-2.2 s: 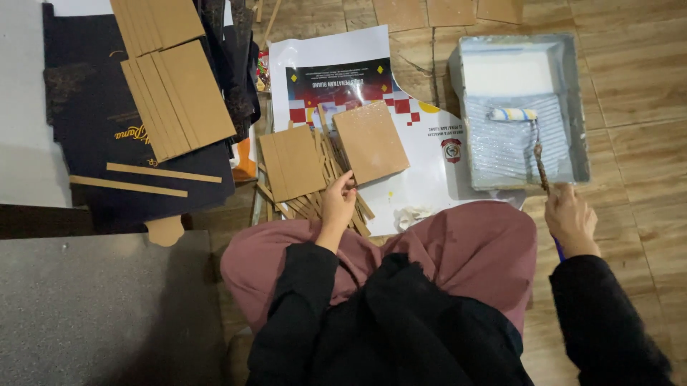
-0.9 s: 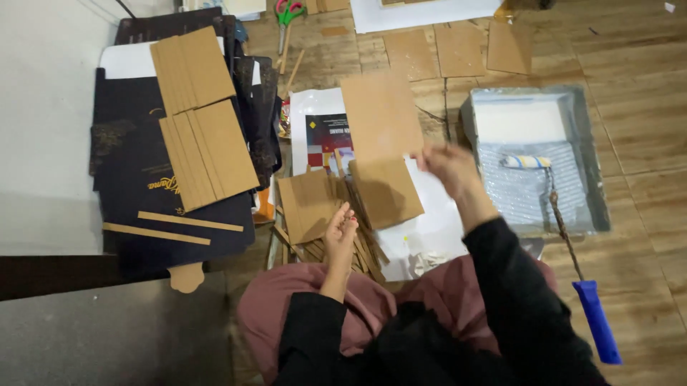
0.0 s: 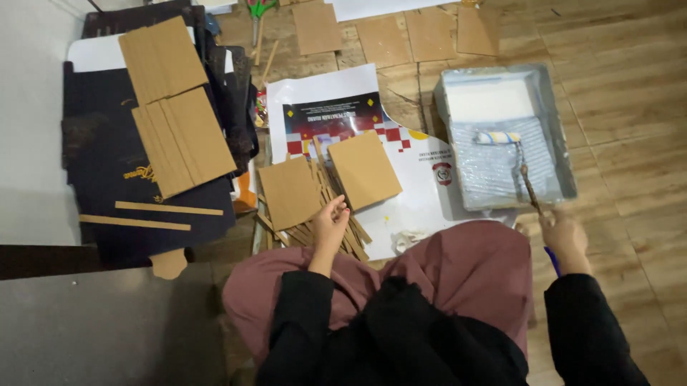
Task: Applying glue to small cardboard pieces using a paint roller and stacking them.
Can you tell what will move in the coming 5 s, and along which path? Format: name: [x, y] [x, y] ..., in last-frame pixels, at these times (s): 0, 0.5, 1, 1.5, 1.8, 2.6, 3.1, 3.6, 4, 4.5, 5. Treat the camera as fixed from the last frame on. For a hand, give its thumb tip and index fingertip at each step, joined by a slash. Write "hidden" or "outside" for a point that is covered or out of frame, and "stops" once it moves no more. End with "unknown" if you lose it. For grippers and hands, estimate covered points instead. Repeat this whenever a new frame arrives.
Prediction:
left hand: [346, 211]/[344, 197] [349, 220]/[348, 204] [353, 222]/[357, 201] [355, 247]/[358, 207] [351, 237]/[359, 208] [350, 236]/[357, 206] [350, 236]/[357, 206] [352, 231]/[356, 206] [354, 229]/[350, 212] [350, 227]/[345, 210] [356, 236]/[355, 210]
right hand: [542, 216]/[551, 213] [547, 226]/[544, 222] [542, 226]/[542, 216] [438, 222]/[452, 187] [398, 232]/[388, 198] [396, 228]/[388, 197] [397, 229]/[386, 197] [414, 190]/[408, 187] [383, 182]/[390, 183] [374, 185]/[389, 181] [385, 184]/[394, 185]

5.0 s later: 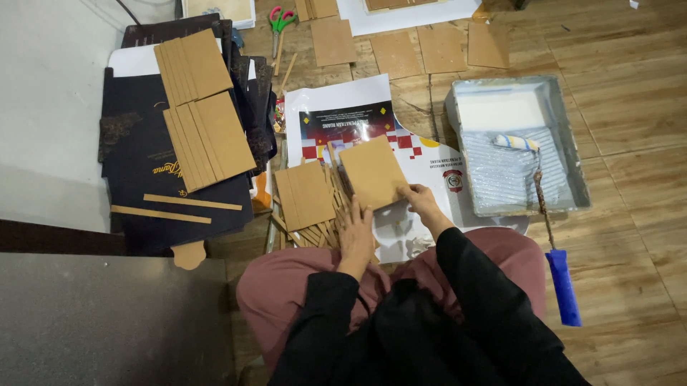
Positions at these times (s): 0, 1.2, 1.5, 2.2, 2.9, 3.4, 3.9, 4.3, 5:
paint roller with blue handle: [541, 199] [551, 195] [478, 213] [405, 194] [407, 207] [427, 250] [435, 212] [428, 195] [423, 186]
left hand: [369, 235]/[368, 209] [363, 212]/[361, 207] [362, 214]/[359, 206] [364, 215]/[358, 211] [330, 206]/[330, 207] [327, 204]/[328, 203] [363, 210]/[360, 207] stops
right hand: [398, 187]/[407, 188] [556, 227]/[555, 200] [495, 259]/[486, 222] [426, 239]/[413, 203] [439, 260]/[420, 220] [466, 314]/[447, 270] [461, 259]/[446, 225] [450, 239]/[438, 208] [444, 230]/[430, 199]

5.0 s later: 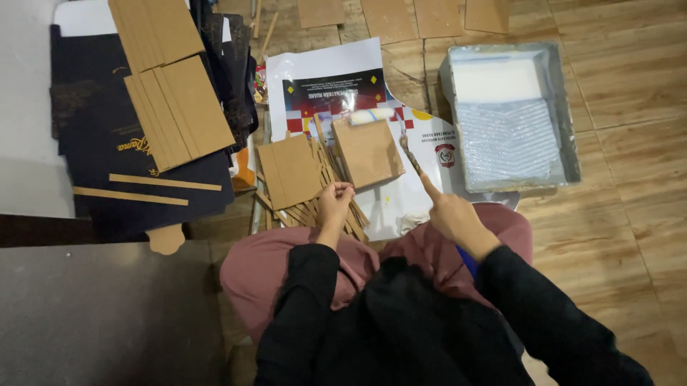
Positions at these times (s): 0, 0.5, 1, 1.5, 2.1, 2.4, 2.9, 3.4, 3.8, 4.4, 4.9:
paint roller with blue handle: [414, 163] [438, 233] [384, 166] [438, 226] [511, 178] [404, 189] [406, 214] [414, 229] [385, 169] [426, 227] [404, 166]
left hand: [349, 190]/[349, 186] [341, 186]/[343, 181] [313, 185]/[310, 179] [311, 186]/[312, 179] [330, 180]/[333, 175] [319, 185]/[317, 179] [316, 184]/[315, 177] [310, 181]/[315, 179] [308, 186]/[308, 180] [324, 182]/[326, 177] [322, 182]/[325, 179]
right hand: [435, 208]/[421, 176] [476, 299]/[455, 250] [407, 213]/[392, 179] [485, 286]/[463, 241] [527, 229]/[523, 190] [435, 233]/[419, 205] [426, 269]/[415, 229] [444, 285]/[430, 249] [405, 214]/[394, 182] [456, 282]/[442, 245] [422, 208]/[412, 180]

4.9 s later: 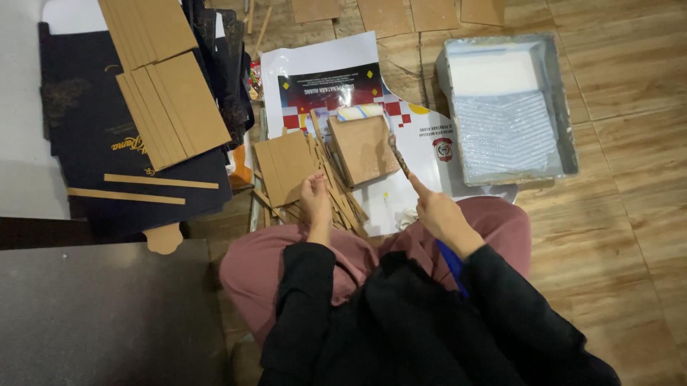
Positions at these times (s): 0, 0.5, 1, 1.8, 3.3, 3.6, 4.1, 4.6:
paint roller with blue handle: [401, 161] [422, 212] [415, 181] [547, 173] [538, 170] stops
glue-coated cardboard square: [365, 144] [365, 144] [365, 144] [365, 144] [363, 142] [365, 141] [302, 31] [289, 49]
left hand: [320, 179]/[322, 176] [321, 181]/[323, 176] [320, 184]/[321, 177] [338, 178]/[338, 171] [349, 183]/[340, 169] [341, 175]/[338, 165] [305, 166]/[308, 160] [311, 169]/[313, 162]
right hand: [421, 203]/[410, 175] [447, 264]/[433, 230] [438, 221]/[426, 194] [560, 212]/[555, 183] [404, 166]/[403, 160] [400, 166]/[400, 162] [353, 67]/[352, 58] [488, 122]/[489, 117]

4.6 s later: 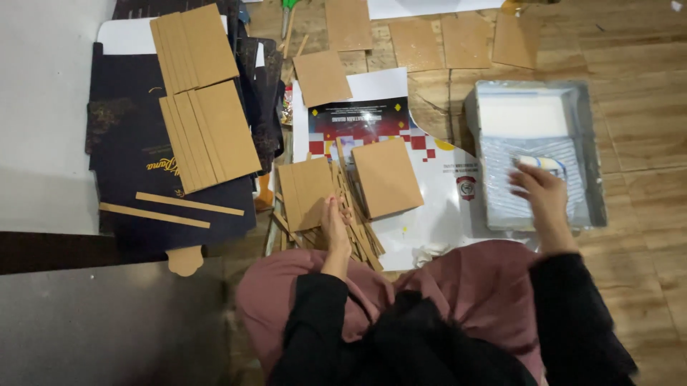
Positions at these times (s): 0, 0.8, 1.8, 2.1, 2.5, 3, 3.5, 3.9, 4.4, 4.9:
paint roller with blue handle: [565, 220] [567, 232] [564, 225] [538, 195] [542, 219] [567, 250] [449, 241] [434, 216] [446, 254] [415, 195]
left hand: [332, 201]/[334, 193] [367, 222]/[368, 222] [374, 222]/[366, 231] [372, 224]/[364, 225] [372, 223]/[371, 220] [371, 219]/[367, 233] [368, 219]/[363, 215] [370, 220]/[362, 209] stops
right hand: [517, 173]/[518, 167] [565, 273]/[574, 266] [570, 255]/[567, 228] [539, 219]/[535, 195] [557, 255]/[546, 225] [578, 279]/[573, 253] [473, 287]/[458, 251] [458, 265]/[441, 228] [468, 318]/[459, 267] [436, 242]/[422, 207]

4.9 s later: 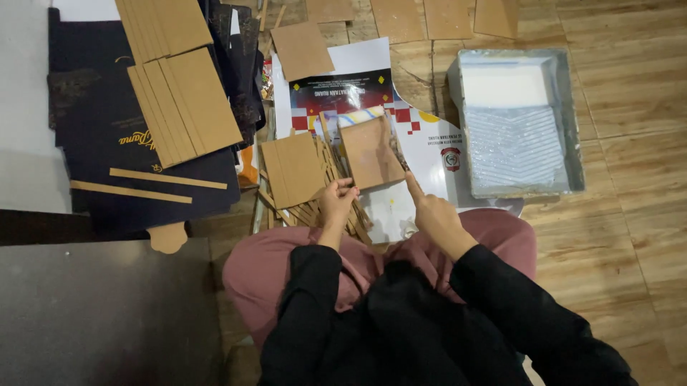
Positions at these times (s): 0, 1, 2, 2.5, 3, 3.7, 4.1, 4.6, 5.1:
paint roller with blue handle: [403, 162] [417, 216] [437, 206] [437, 206] [420, 161] [531, 194] [550, 192] stops
left hand: [354, 190]/[350, 181] [308, 185]/[316, 182] [306, 185]/[312, 180] [310, 181]/[316, 179] [310, 186]/[315, 185] [332, 182]/[336, 179] [351, 183]/[352, 175] [352, 185]/[350, 176] [360, 181]/[355, 171]
right hand: [424, 209]/[410, 175] [447, 269]/[427, 233] [462, 254]/[443, 218] [460, 255]/[444, 221] [437, 202]/[423, 171] [545, 251]/[548, 211] [563, 219]/[572, 195] [414, 171]/[407, 166] [416, 168]/[414, 165]

